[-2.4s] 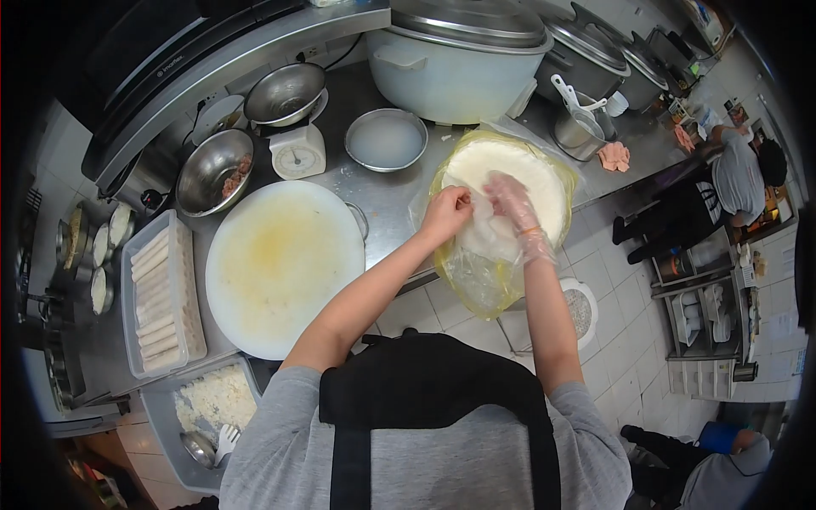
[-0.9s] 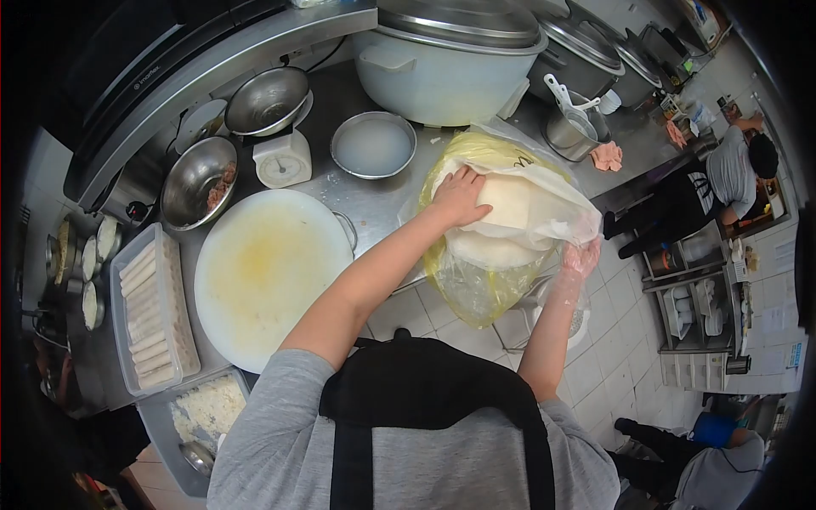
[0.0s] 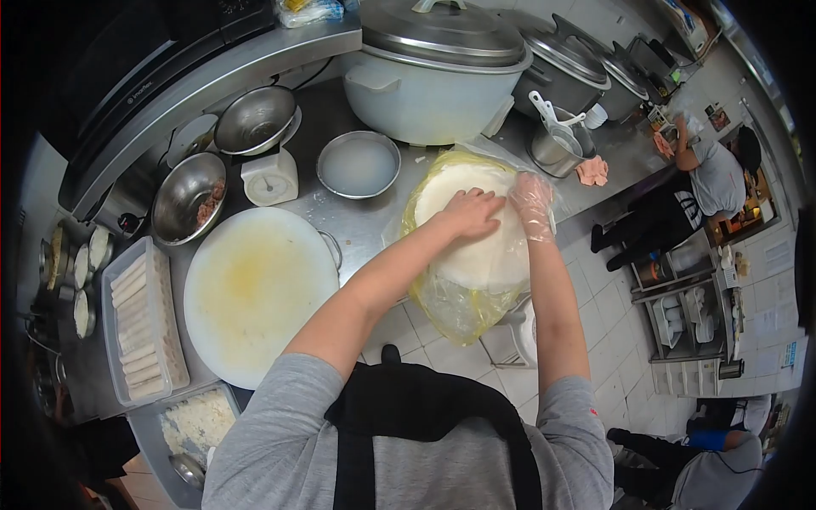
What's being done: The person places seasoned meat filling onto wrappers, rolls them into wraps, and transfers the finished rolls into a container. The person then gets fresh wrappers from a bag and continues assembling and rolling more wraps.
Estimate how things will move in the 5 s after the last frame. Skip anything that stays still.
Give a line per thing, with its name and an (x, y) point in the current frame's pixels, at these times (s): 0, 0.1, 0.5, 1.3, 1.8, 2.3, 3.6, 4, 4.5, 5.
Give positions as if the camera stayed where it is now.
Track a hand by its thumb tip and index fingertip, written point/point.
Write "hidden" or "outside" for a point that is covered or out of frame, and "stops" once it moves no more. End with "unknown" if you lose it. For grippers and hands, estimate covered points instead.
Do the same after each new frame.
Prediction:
thin round spring roll wrapper: (491, 233) (492, 233) (487, 239) (536, 269) (432, 276) (279, 320) (269, 286) stops
left hand: (493, 224)/(500, 199) (486, 211)/(494, 189) (485, 204)/(485, 194) (487, 208)/(490, 190) (444, 241)/(478, 242) (240, 312)/(266, 282) (221, 349)/(215, 335) (217, 343)/(208, 329) (183, 240)/(165, 232) (187, 244)/(167, 232)
right hand: (513, 189)/(522, 185) (518, 184)/(523, 184) (501, 188)/(510, 187) (616, 295)/(611, 277) (491, 289)/(488, 250) (277, 262)/(285, 261) (299, 250)/(299, 242) (286, 241)/(288, 231) (209, 222)/(194, 210) (198, 208)/(200, 203)

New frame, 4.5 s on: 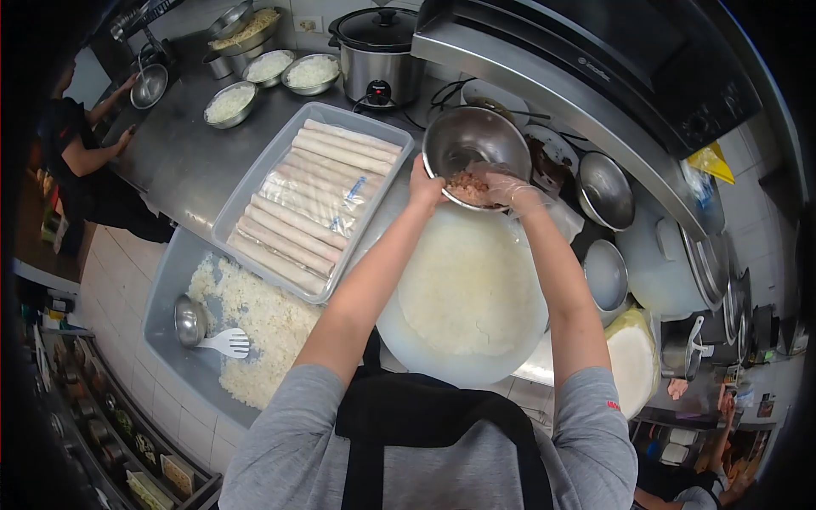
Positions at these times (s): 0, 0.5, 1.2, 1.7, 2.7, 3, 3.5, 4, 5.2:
portion of ground meat filling: hidden hidden hidden hidden (478, 184) (493, 182) (595, 171) (591, 186) (591, 195)
left hand: (446, 182)/(429, 152) (441, 187)/(426, 152) (443, 185)/(428, 154) (449, 179)/(434, 154) (440, 187)/(425, 157) (442, 185)/(425, 153) (460, 198)/(424, 167) (430, 264)/(402, 219) (402, 258)/(407, 238)
right hand: (479, 195)/(471, 167) (468, 166)/(468, 161) (471, 170)/(469, 163) (481, 187)/(486, 177) (472, 172)/(472, 167) (490, 161)/(489, 154) (607, 169)/(601, 162) (588, 189)/(578, 179) (474, 174)/(476, 171)

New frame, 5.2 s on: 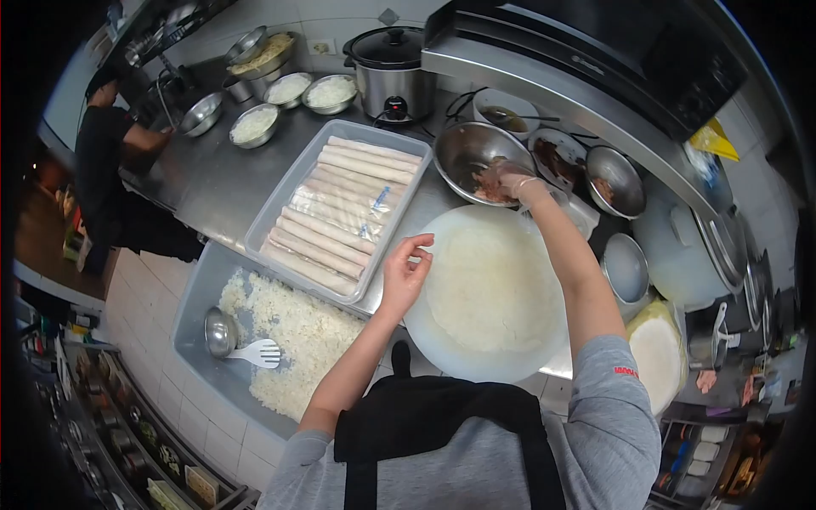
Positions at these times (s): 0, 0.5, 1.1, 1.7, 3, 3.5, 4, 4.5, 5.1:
portion of ground meat filling: (603, 189) (603, 189) (603, 189) (603, 189) (625, 208) (529, 290) (506, 299) (492, 294) (493, 299)
left hand: (428, 258)/(431, 239) (425, 267)/(427, 249) (465, 303)/(470, 282) (488, 290)/(495, 271) (594, 196)/(590, 171) (570, 190)/(557, 172) (463, 339)/(471, 325) stops
right hand: (491, 179)/(492, 175) (493, 175)/(497, 171) (618, 184)/(619, 166) (628, 187)/(628, 182) (637, 205)/(627, 198) (539, 283)/(534, 272) (511, 292)/(510, 276) (479, 309)/(478, 286) (495, 305)/(497, 281)

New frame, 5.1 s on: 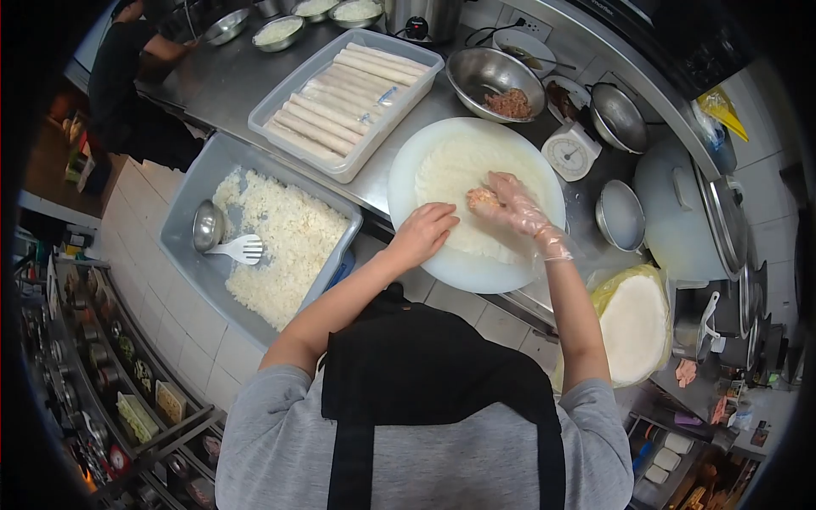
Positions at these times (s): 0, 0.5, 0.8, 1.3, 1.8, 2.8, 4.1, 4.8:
portion of ground meat filling: (482, 200) (471, 193) (467, 192) stops
left hand: (445, 233)/(455, 221) (443, 236)/(455, 220) (443, 236)/(454, 221) (442, 235)/(436, 197) (442, 236)/(435, 199) (432, 220)/(425, 187) (432, 221)/(419, 173) (432, 210)/(419, 152)
right hand: (484, 205)/(489, 182) (474, 197)/(475, 179) (465, 196)/(468, 178) (466, 226)/(458, 186) (454, 205)/(466, 188) (444, 216)/(439, 176) (429, 187)/(438, 175) (435, 183)/(440, 178)

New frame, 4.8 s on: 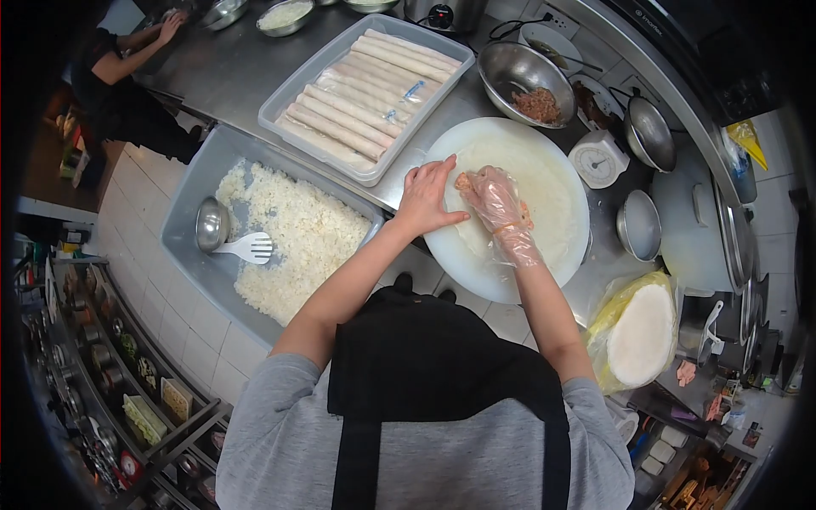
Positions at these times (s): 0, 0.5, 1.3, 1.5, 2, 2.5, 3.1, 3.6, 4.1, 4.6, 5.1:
right hand: (466, 190)/(471, 184) (485, 199)/(491, 185) (490, 209)/(494, 193) (497, 213)/(503, 198) (502, 218)/(511, 200) (508, 215)/(512, 199) (507, 220)/(514, 203) (522, 221)/(528, 203) (518, 223)/(523, 209) (531, 224)/(535, 208) (532, 237)/(536, 221)

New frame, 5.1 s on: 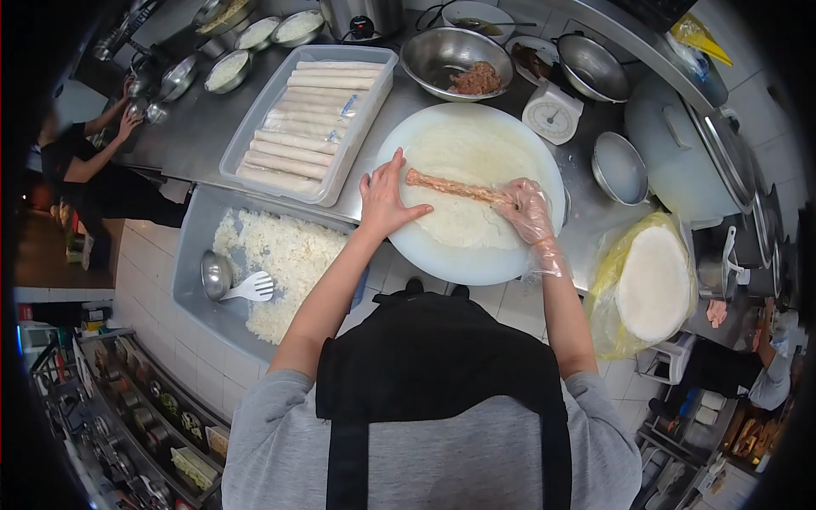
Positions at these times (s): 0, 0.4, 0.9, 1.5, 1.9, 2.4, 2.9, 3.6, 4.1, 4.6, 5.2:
right hand: (498, 211)/(499, 194) (499, 200)/(500, 182) (500, 208)/(504, 190) (501, 210)/(506, 189) (496, 203)/(497, 190) (515, 212)/(524, 187) (505, 210)/(513, 188) (518, 215)/(525, 190) (426, 188)/(429, 173) (428, 186)/(438, 179) (500, 204)/(504, 190)

